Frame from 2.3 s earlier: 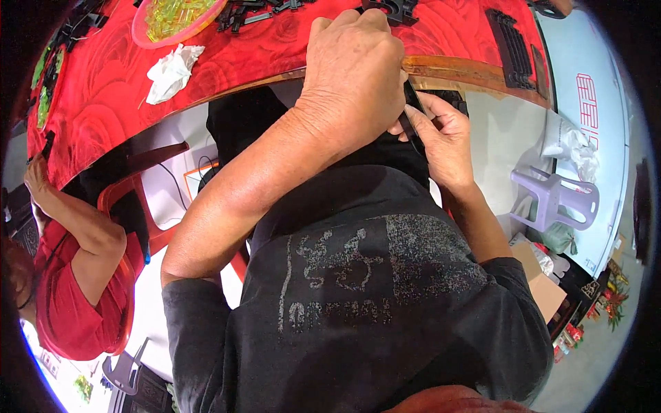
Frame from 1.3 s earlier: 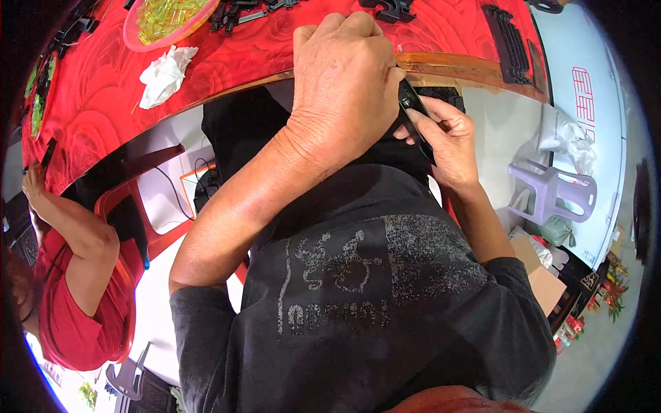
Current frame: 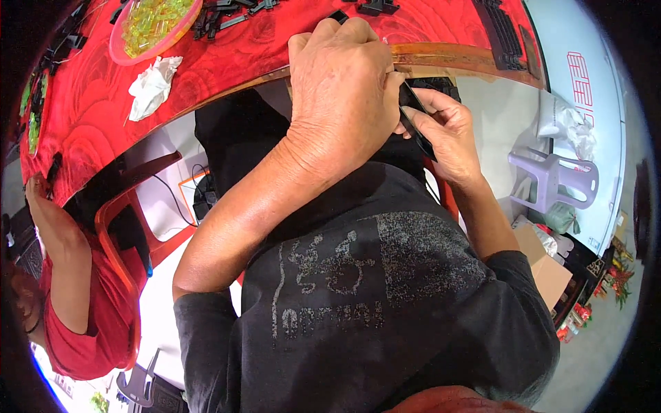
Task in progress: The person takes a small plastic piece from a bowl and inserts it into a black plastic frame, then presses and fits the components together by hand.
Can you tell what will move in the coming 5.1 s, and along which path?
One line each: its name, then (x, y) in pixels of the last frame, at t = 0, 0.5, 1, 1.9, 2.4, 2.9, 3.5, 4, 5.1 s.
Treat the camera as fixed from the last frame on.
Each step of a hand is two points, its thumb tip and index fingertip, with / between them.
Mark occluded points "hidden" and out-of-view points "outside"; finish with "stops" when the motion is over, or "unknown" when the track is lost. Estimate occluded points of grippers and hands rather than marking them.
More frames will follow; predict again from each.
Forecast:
long black plastic frame: (406, 94) (405, 93) (410, 95) (403, 91) (407, 94) (412, 95) (413, 100) (421, 100) (421, 95)
left hand: (389, 77)/(379, 72) (386, 74)/(376, 70) (388, 89)/(382, 74) (390, 73)/(377, 63) (388, 77)/(377, 67) (395, 79)/(381, 70) (401, 81)/(389, 75) (406, 80)/(396, 71) (405, 84)/(397, 71)
right hand: (404, 110)/(395, 92) (404, 111)/(396, 94) (409, 112)/(401, 95) (422, 114)/(408, 90) (428, 117)/(413, 95) (429, 115)/(413, 96) (424, 116)/(410, 103) (426, 116)/(416, 98) (422, 118)/(416, 97)

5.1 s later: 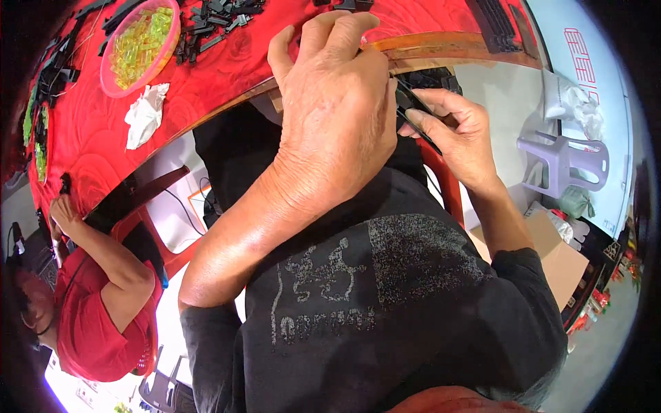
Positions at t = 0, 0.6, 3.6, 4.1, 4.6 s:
long black plastic frame: (403, 93) (409, 89) (359, 9) (347, 11) (354, 10)
left hand: (379, 85)/(369, 73) (370, 73)/(356, 42) (422, 91)/(363, 26) (418, 89)/(349, 31) (402, 84)/(349, 21)

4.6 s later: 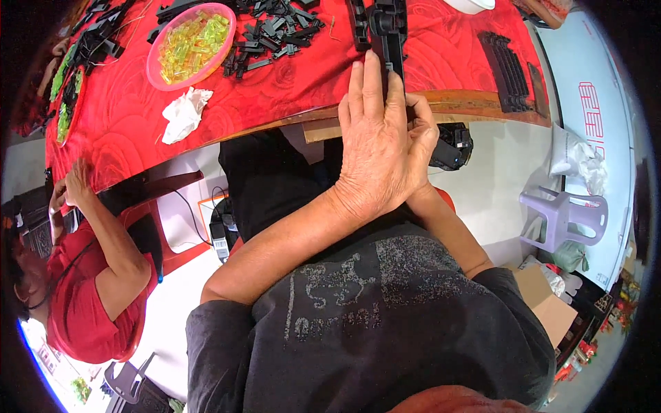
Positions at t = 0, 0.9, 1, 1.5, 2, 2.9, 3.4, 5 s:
long black plastic frame: (390, 62) (391, 74) (394, 86) (407, 94) (416, 97) (415, 101) (415, 103) (404, 110)
left hand: (421, 136)/(386, 74) (382, 98)/(376, 96) (387, 108)/(380, 112) (397, 125)/(389, 115) (396, 149)/(405, 106) unknown
right hand: (388, 107)/(392, 100) (425, 100)/(402, 87) (440, 91)/(406, 76) (442, 83)/(409, 71) (452, 86)/(421, 75) (447, 88)/(417, 80) (453, 90)/(423, 80) (430, 100)/(403, 97)

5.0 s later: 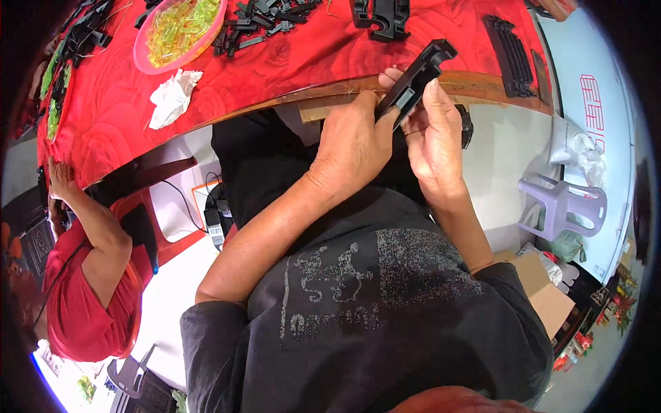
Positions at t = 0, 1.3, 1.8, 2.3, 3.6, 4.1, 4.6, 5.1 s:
left hand: (388, 113)/(375, 114) (391, 120)/(377, 119) (387, 122)/(373, 122) (390, 121)/(376, 120) (394, 127)/(380, 115) (398, 125)/(383, 114) (393, 126)/(381, 115) (392, 129)/(383, 112)

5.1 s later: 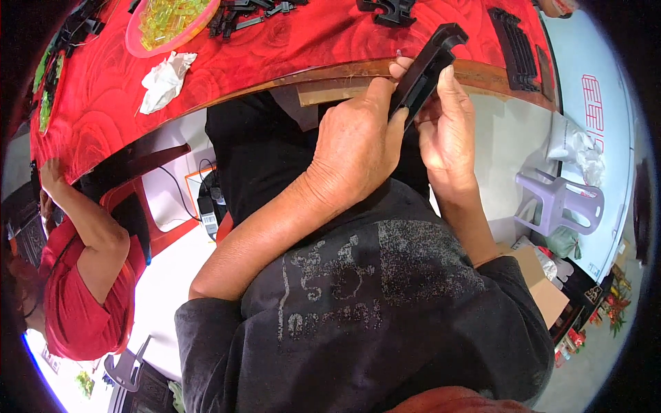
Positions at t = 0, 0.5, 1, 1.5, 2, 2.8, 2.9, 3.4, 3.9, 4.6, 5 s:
left hand: (396, 115)/(387, 97) (395, 115)/(390, 93) (395, 113)/(390, 93) (405, 111)/(390, 95) (405, 98)/(395, 80) (403, 99)/(395, 84) (404, 100)/(396, 85) stops
right hand: (449, 66)/(417, 62) (453, 67)/(421, 61) (455, 69)/(422, 62) (456, 72)/(424, 65) (453, 75)/(422, 66) (431, 85)/(410, 80) (432, 86)/(411, 81) (435, 81)/(414, 79) (441, 86)/(406, 74) (441, 84)/(404, 74) (440, 84)/(407, 79)

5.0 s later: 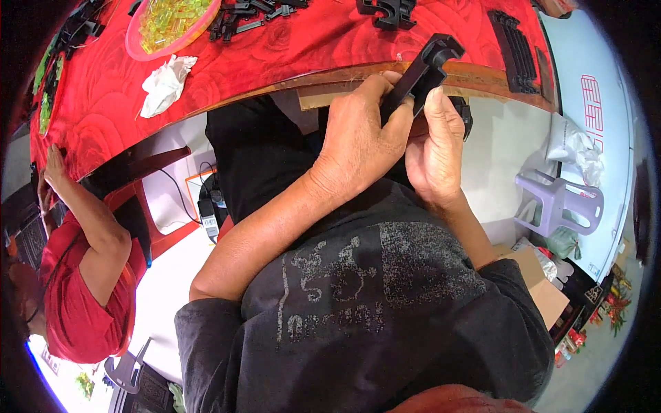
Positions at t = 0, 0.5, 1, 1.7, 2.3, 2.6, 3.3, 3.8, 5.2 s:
long black plastic frame: (406, 89) (405, 89) (400, 90) (412, 92) (415, 92) (414, 96) (399, 109) (389, 88) (419, 53)
left hand: (404, 103)/(400, 89) (400, 105)/(396, 94) (396, 106)/(390, 93) (399, 150)/(396, 97) (398, 159)/(409, 118) (391, 155)/(405, 116) (354, 143)/(388, 121) (357, 122)/(389, 103) (384, 57)/(350, 4)
right hand: (439, 88)/(406, 83) (438, 89)/(404, 83) (425, 88)/(401, 86) (445, 74)/(410, 68) (449, 76)/(416, 71) (445, 81)/(414, 79) (425, 111)/(421, 81) (399, 112)/(399, 106) (419, 74)/(414, 81)

